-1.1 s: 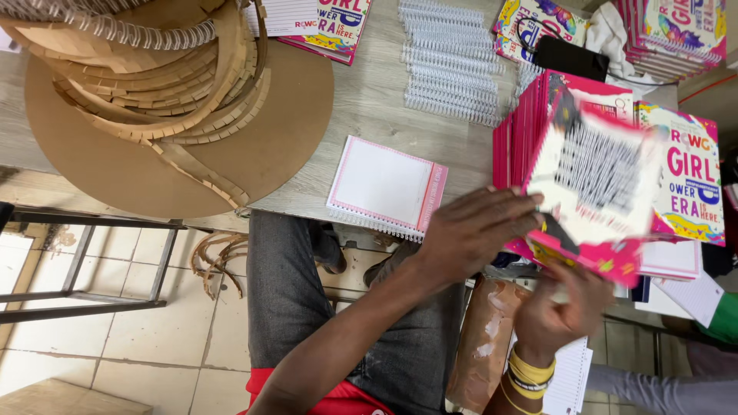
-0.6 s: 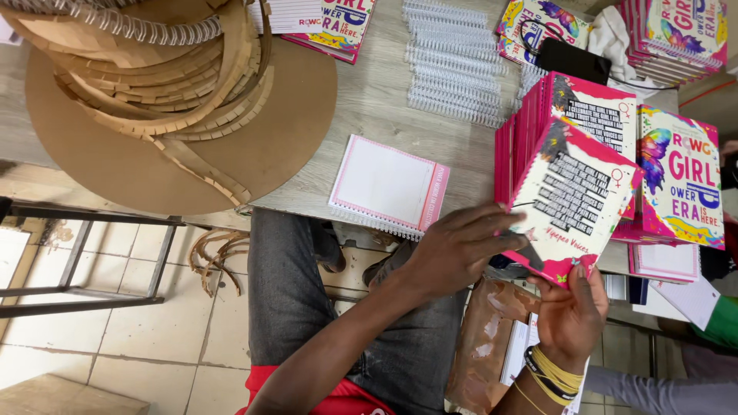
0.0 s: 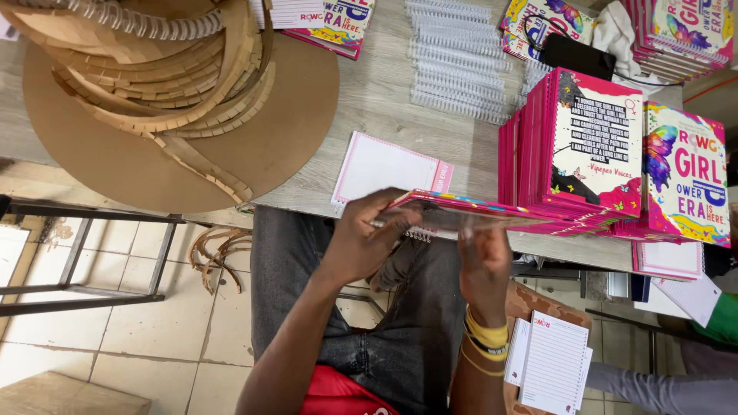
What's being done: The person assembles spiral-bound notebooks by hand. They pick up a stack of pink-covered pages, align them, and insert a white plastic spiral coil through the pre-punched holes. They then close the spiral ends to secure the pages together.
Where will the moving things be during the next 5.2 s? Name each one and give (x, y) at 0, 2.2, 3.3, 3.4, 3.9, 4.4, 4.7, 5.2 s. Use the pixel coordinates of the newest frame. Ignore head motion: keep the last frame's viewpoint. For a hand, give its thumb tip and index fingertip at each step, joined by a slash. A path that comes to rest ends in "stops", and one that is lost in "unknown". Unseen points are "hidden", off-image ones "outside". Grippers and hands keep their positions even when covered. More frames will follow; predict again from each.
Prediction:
pink-bordered page stack with coil: (390, 175) (352, 178) (365, 194) (365, 195) (363, 199) (371, 204) (421, 211) (427, 298)
pair of pink notebook covers: (484, 212) hidden (451, 222) (446, 225) (442, 233) (434, 220) (385, 187) (386, 279)
left hand: (414, 221)/(425, 213) (366, 230)/(376, 224) (391, 254)/(391, 265) (393, 254)/(393, 263) (391, 251)/(379, 263) (391, 270)/(381, 231) (418, 295)/(411, 248) (383, 290)/(382, 274)

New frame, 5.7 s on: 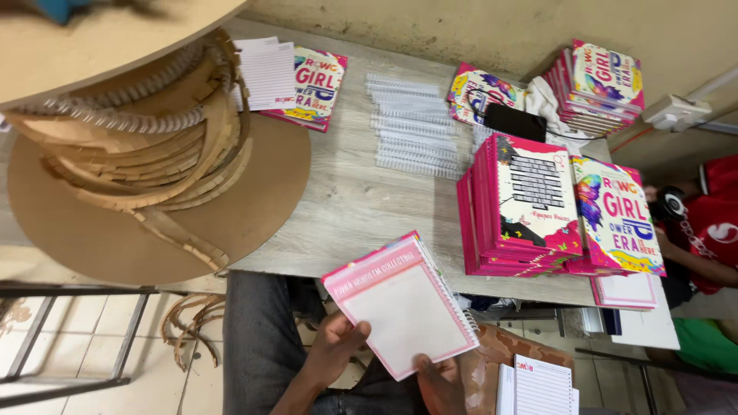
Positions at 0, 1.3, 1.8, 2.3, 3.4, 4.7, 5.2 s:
pink-bordered page stack with coil: (404, 307) (722, 259) hidden hidden hidden hidden hidden
pink-bordered punched page stack: (542, 388) (542, 388) (542, 388) (544, 396) (444, 288) (383, 237) (380, 232)
left hand: (368, 329)/(378, 320) (367, 309)/(370, 272) (370, 312)/(372, 274) (369, 312)/(371, 275) (350, 321)/(355, 323) (354, 253)/(361, 242) (355, 259)/(361, 249)
right hand: (425, 364)/(427, 333) (666, 305)/(682, 300) (525, 379)/(551, 384) (507, 364)/(550, 383) (567, 333)/(581, 311) (410, 260)/(415, 240) (406, 265)/(409, 245)

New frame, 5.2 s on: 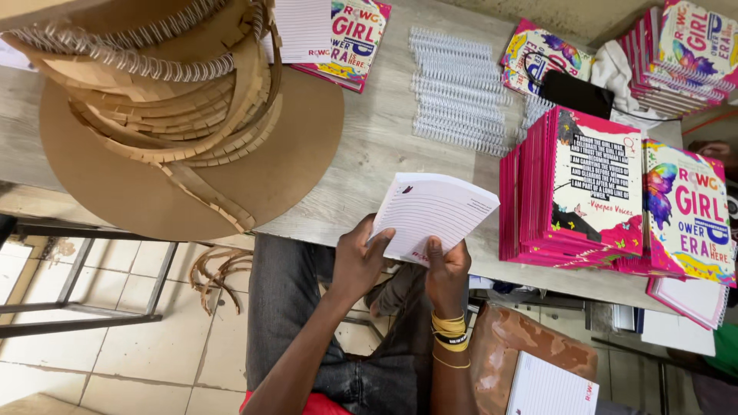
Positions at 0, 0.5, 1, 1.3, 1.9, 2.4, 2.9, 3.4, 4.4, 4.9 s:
pink-bordered punched page stack: (431, 214) (391, 259) (406, 273) (427, 232) (421, 248) (385, 243) (383, 243) (383, 246) (382, 244) (392, 237)
white spiral coil: hidden hidden hidden hidden hidden hidden (487, 159) (483, 144) (464, 109) (372, 285)
small bunch of white spiral coils: (459, 129) (459, 129) (459, 129) (459, 129) (459, 129) (459, 129) (413, 144) (399, 142) stops
left hand: (389, 235)/(395, 224) (364, 287)/(388, 274) (366, 252)/(376, 239) (377, 227)/(384, 212) (363, 267)/(371, 253) (354, 279)/(361, 264) (356, 277)/(364, 264) (356, 278)/(364, 264) (360, 274)/(369, 262) (364, 267)/(373, 261)
right hand: (440, 244)/(445, 223) (443, 286)/(436, 269) (457, 290)/(454, 257) (471, 255)/(471, 239) (468, 259)/(465, 250) (469, 165)/(487, 133) (423, 179)/(423, 151) (424, 159)/(427, 133) (471, 129)/(466, 81) (396, 298)/(370, 281)

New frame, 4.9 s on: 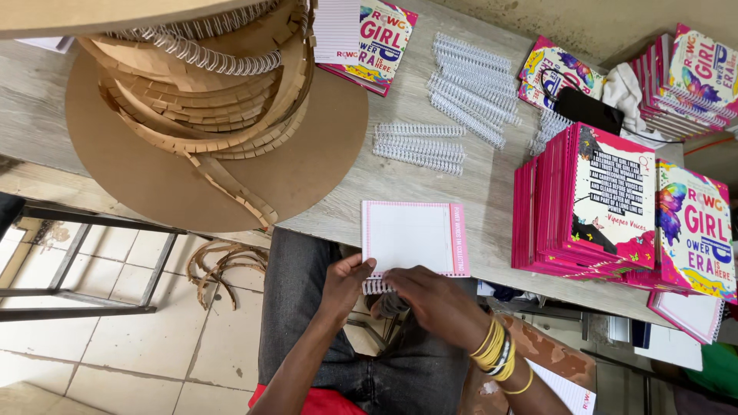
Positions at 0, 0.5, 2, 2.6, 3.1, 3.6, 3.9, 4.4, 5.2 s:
pink-bordered punched page stack: (414, 239) (419, 240) (416, 238) (414, 236) (412, 236) (407, 235) (411, 230) (413, 221) (413, 221)
white spiral coil: (386, 286) (420, 286) (420, 279) (415, 278) (411, 274) (407, 276) (409, 271) (411, 261) (411, 261)
pink back cover with quote: (613, 193) (613, 193) (613, 193) (613, 193) (613, 193) (613, 193) (613, 193) (613, 193) (596, 220)
Girl Power Era front cover: (695, 228) (695, 228) (695, 228) (695, 228) (695, 228) (695, 228) (695, 228) (695, 228) (715, 253)
left hand: (376, 267)/(384, 262) (374, 268)/(381, 265) (380, 277)/(377, 281) (373, 278)/(376, 279) (373, 270)/(371, 274) (380, 272)/(374, 279) (375, 260)/(374, 273) (474, 318)/(468, 320) (542, 284)/(562, 272)
right hand: (409, 299)/(385, 281) (412, 301)/(390, 285) (411, 281)/(404, 285) (457, 277)/(449, 296) (456, 268)/(441, 302) (436, 273)/(422, 291) (437, 276)/(418, 306) (670, 306)/(728, 263) (705, 323)/(728, 306)

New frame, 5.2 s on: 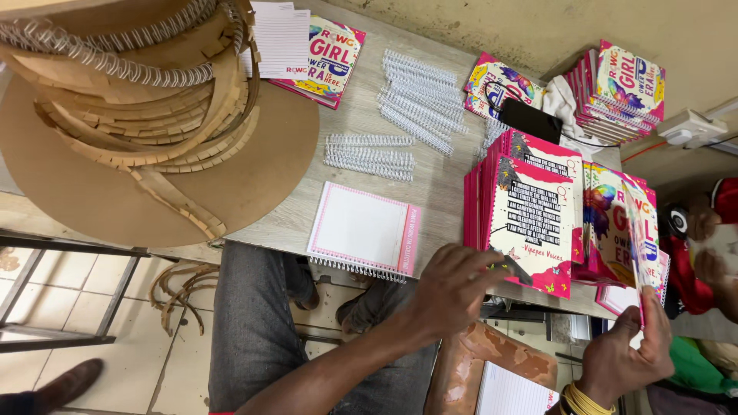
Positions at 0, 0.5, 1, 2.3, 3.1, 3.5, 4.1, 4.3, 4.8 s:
pink-bordered punched page stack: (364, 228) (364, 228) (364, 228) (364, 228) (380, 244) (366, 269) (337, 244) stops
white spiral coil: (357, 269) (357, 269) (357, 269) (357, 269) (378, 284) (380, 309) (373, 260) (375, 254) (374, 252)
pink back cover with quote: (530, 222) (500, 199) (430, 187) (413, 210) (500, 282) (497, 289) (440, 276) (436, 274) (426, 267)
Girl Power Era front cover: (634, 248) (593, 247) (455, 267) (405, 205) (491, 254) hidden hidden hidden hidden
left hand: (485, 287)/(500, 273) (459, 248)/(462, 251) (415, 256)/(422, 252) (360, 227)/(366, 199) (341, 294)/(344, 300) (348, 317)/(360, 316) (365, 302)/(368, 307) (364, 302)/(363, 313) (363, 301)/(368, 308)
right hand: (635, 315)/(651, 296) (571, 302)/(582, 289) (455, 343)/(447, 328) (406, 233)/(420, 212) (488, 309)/(502, 291) (491, 324)/(509, 296) (451, 306)/(455, 287) (447, 302)/(450, 285) (437, 286)/(436, 282)

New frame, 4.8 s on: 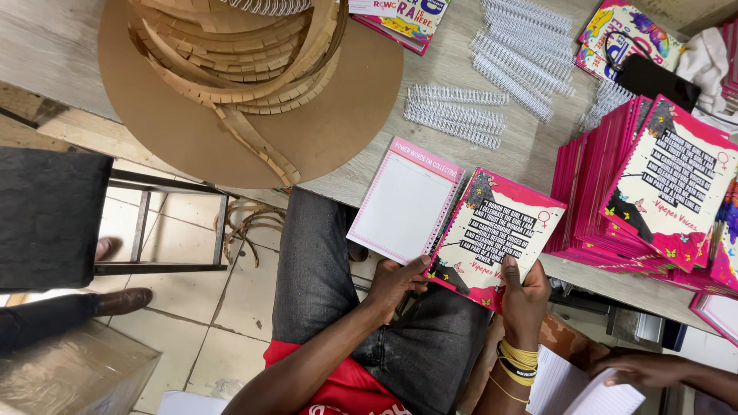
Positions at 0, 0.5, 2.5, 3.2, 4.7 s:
pink-bordered punched page stack: hidden (569, 389) (569, 389) (569, 389) (605, 409)
left hand: (428, 265)/(430, 272) (429, 263)/(431, 263) (415, 323)/(405, 329) (417, 297)/(414, 303) (421, 270)/(409, 278)
right hand: (512, 262)/(509, 257) (505, 263)/(498, 265) outside (629, 368)/(626, 369) outside

